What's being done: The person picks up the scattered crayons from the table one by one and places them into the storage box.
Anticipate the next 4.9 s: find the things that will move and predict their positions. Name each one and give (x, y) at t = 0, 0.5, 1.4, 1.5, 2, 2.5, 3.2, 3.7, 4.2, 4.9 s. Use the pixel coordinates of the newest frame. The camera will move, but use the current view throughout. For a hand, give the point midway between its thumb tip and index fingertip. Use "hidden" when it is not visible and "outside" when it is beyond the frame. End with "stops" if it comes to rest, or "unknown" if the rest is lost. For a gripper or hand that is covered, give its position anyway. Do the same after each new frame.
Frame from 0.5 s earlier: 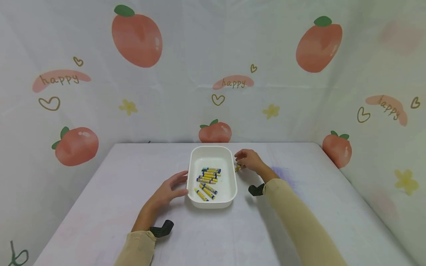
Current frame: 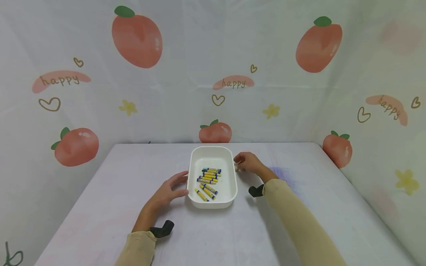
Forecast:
yellow crayon with dark blue ends: (238, 168) (241, 172) (248, 165) (248, 162) (240, 154) (231, 151) (218, 153) (213, 156) (212, 159) (213, 166)
right hand: (235, 165) (239, 171) (245, 165) (244, 162) (236, 154) (226, 151) (214, 154) (210, 157) stops

